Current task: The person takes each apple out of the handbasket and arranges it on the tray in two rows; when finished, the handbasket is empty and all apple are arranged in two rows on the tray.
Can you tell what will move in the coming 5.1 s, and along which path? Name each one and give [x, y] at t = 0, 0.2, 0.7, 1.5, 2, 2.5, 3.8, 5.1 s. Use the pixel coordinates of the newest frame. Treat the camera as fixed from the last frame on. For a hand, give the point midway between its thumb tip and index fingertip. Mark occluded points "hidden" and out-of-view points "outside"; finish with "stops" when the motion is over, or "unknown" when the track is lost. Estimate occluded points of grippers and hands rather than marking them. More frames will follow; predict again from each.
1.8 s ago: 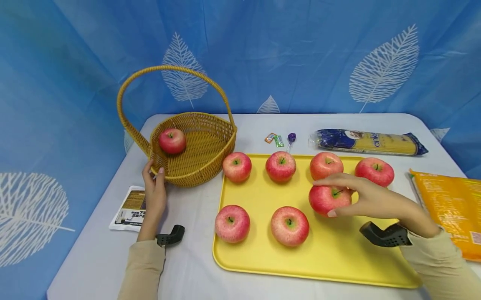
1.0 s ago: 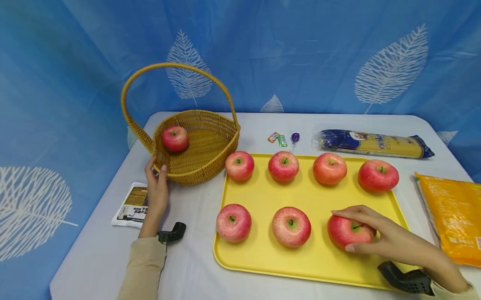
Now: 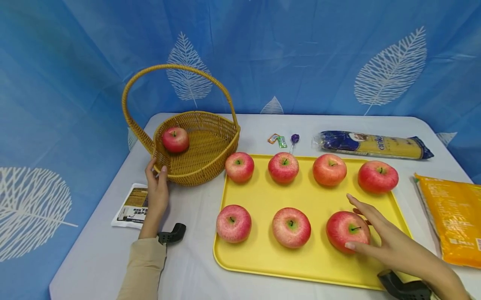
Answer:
right hand: [350, 220] [351, 221] [345, 214] [306, 183] [246, 168] [203, 153] [174, 127] [177, 123]

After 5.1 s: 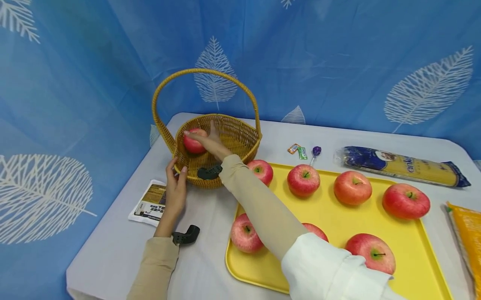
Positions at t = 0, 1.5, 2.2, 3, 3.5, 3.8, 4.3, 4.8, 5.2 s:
red apple: [195, 141] [194, 145] [199, 145] [195, 148] [196, 146] [205, 144] [220, 152] [269, 155] [339, 175]
right hand: [201, 124] [196, 137] [195, 136] [192, 139] [193, 138] [201, 137] [218, 145] [268, 150] [341, 172]

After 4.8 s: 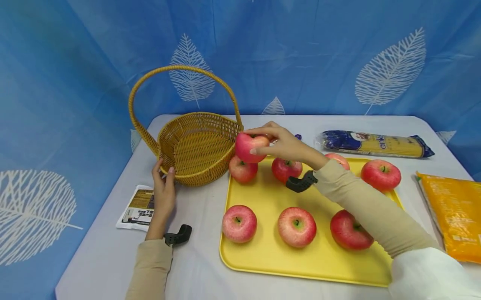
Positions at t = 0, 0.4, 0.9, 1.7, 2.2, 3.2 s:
red apple: [252, 147] [319, 158] [386, 196] [411, 241] stops
right hand: [250, 141] [321, 155] [388, 195] [414, 236] stops

